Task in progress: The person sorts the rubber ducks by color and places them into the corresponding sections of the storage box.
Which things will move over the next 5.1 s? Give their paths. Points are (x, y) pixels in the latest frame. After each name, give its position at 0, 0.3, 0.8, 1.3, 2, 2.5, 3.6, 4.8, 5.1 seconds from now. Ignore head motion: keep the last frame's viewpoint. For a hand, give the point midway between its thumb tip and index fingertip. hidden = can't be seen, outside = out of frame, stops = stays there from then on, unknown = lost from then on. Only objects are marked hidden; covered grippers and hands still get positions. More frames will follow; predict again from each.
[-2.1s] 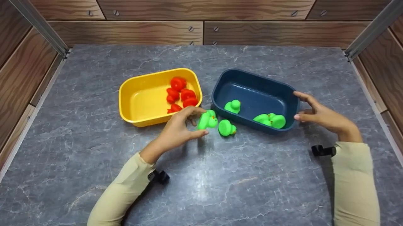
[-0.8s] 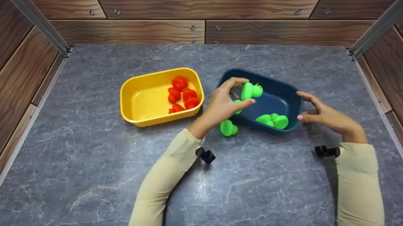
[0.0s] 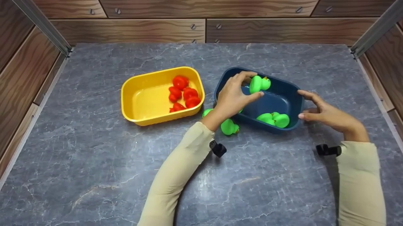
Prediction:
green rubber duck: (259, 84) (261, 82) (245, 104) stops
green rubber duck: (229, 127) (229, 127) (229, 127) (229, 127) (229, 127) (229, 127) (228, 129) (233, 127) (238, 121)
left hand: (264, 89) (266, 86) (266, 87) (252, 100) (240, 125) (238, 129) (236, 133) (239, 129) (245, 123)

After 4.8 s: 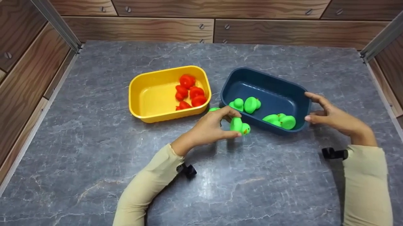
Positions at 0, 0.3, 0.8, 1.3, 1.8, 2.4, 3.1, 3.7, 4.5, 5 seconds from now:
green rubber duck: (239, 127) (245, 121) (263, 108) (269, 100) (272, 94) (277, 99) stops
green rubber duck: (214, 110) (214, 110) (214, 110) (214, 110) (214, 110) (214, 110) (214, 110) (214, 110) (216, 115) (219, 126)
left hand: (245, 129) (251, 123) (268, 111) (276, 104) (279, 98) (276, 100) (231, 107) (226, 111) (227, 119) (229, 128)

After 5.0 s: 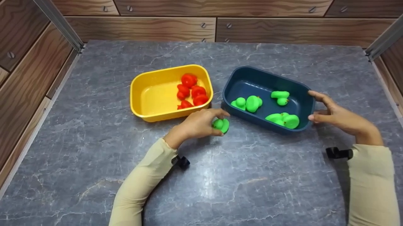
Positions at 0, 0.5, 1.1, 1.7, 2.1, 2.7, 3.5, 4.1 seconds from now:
green rubber duck: (220, 125) (220, 125) (221, 128) (228, 124) (228, 117) (244, 107) (272, 92) (277, 87)
left hand: (231, 128) (228, 130) (227, 132) (234, 128) (234, 122) (252, 111) (277, 98) (283, 92)

